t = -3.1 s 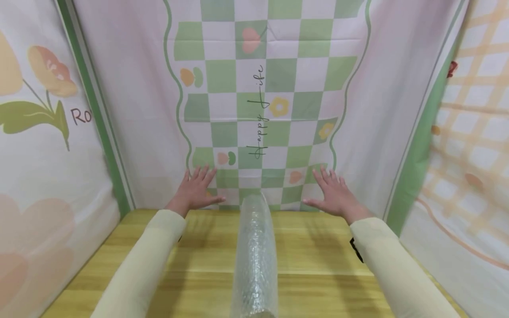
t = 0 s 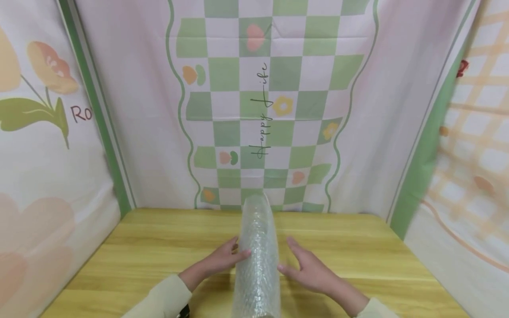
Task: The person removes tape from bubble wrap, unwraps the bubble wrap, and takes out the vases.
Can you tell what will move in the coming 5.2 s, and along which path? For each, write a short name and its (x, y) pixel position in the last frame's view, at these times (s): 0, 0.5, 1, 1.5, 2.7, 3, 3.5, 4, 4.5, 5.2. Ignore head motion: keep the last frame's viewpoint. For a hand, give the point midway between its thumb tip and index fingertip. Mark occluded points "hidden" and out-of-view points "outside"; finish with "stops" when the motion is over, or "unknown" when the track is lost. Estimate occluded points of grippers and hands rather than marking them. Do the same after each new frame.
right hand: (294, 251) (286, 257) (282, 259) (278, 263) (283, 267) (284, 266) stops

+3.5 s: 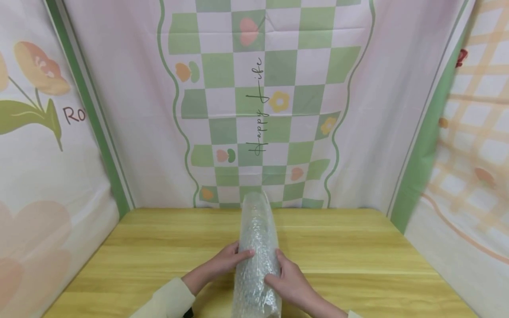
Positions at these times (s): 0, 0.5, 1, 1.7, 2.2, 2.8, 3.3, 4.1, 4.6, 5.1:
right hand: (282, 263) (283, 262) (284, 261) (284, 260) (284, 255) (284, 242) stops

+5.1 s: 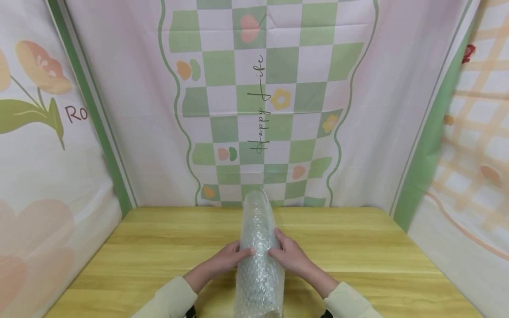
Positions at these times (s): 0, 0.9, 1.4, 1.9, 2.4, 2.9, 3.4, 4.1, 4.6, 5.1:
right hand: (283, 239) (283, 238) (284, 237) (285, 236) (285, 236) (287, 236) (286, 236) (287, 222) (284, 219) (278, 222)

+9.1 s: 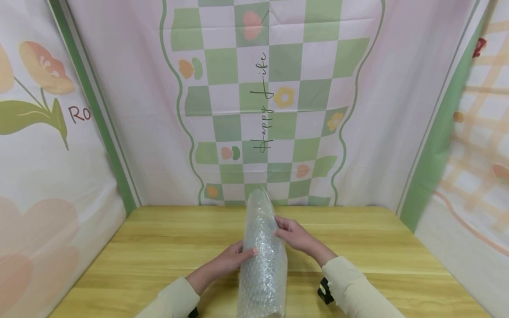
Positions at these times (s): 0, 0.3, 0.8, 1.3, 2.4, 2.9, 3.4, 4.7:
right hand: (285, 222) (286, 223) (288, 223) (287, 222) (284, 214) stops

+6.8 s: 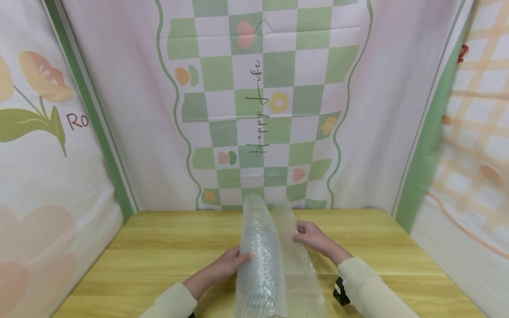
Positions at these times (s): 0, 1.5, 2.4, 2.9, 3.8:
right hand: (305, 231) (313, 247) (306, 250) (301, 259) (301, 262)

